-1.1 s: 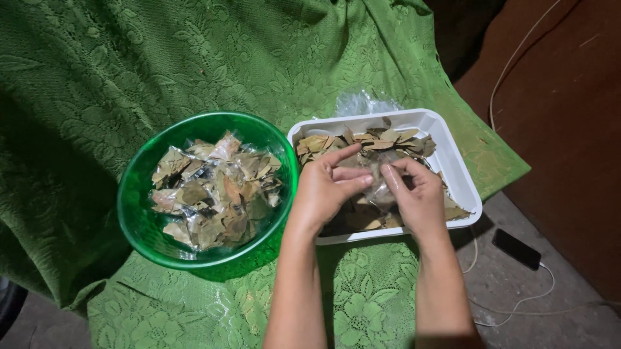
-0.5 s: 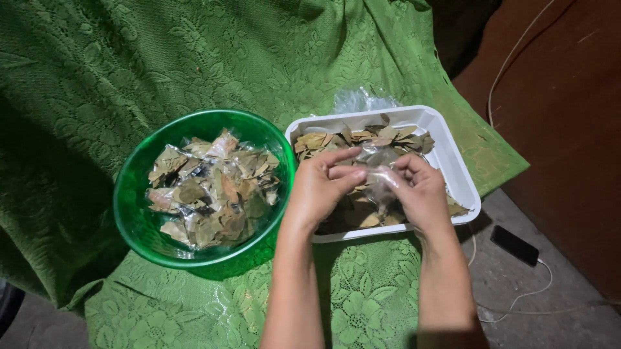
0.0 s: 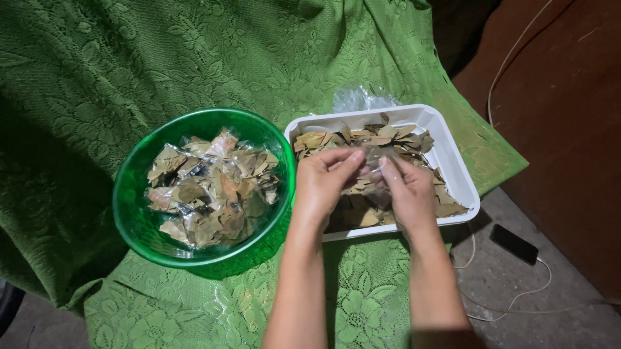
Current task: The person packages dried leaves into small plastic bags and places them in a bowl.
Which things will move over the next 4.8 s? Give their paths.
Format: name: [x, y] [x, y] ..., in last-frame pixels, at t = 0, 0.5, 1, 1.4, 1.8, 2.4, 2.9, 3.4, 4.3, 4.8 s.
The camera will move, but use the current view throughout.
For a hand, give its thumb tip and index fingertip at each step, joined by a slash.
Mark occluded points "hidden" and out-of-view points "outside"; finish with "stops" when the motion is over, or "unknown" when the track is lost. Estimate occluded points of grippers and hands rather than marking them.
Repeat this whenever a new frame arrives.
small clear plastic bag of dried leaves: [375, 174] [379, 173] [380, 170] [376, 176] [350, 155] [366, 175] [368, 172] [355, 160] [369, 174] [374, 174]
left hand: [360, 157]/[360, 152] [366, 165]/[361, 148] [372, 167]/[364, 150] [362, 179]/[360, 157] [332, 151]/[324, 135] [356, 169]/[350, 153] [349, 154]/[354, 151] [326, 143]/[330, 140] [340, 157]/[343, 153] [346, 157]/[353, 150]
right hand: [380, 162]/[372, 175] [365, 181]/[375, 162] [368, 181]/[377, 173] [368, 179]/[383, 167] [350, 205]/[352, 195] [376, 157]/[379, 141] [381, 152]/[382, 148] [361, 210]/[364, 193] [392, 171]/[392, 168] [392, 164]/[393, 159]

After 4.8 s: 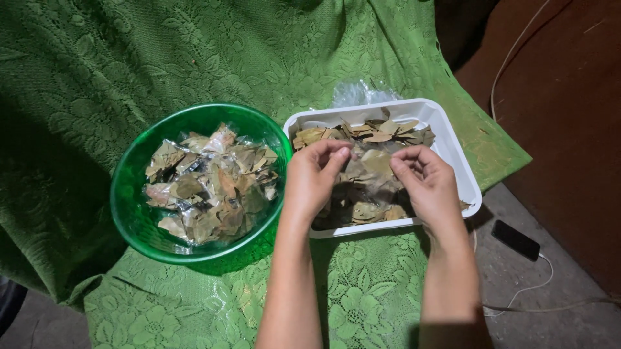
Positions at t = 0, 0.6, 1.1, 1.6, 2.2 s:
small clear plastic bag of dried leaves: [374, 171] [379, 169] [372, 170] [352, 151] [352, 155]
left hand: [345, 154]/[352, 147] [368, 165]/[365, 148] [361, 162]/[357, 149] [329, 138]/[323, 132] [330, 141]/[325, 134]
right hand: [392, 161]/[392, 155] [384, 155]/[408, 146] [378, 165]/[385, 156] [334, 205]/[338, 198] [334, 213]/[339, 210]

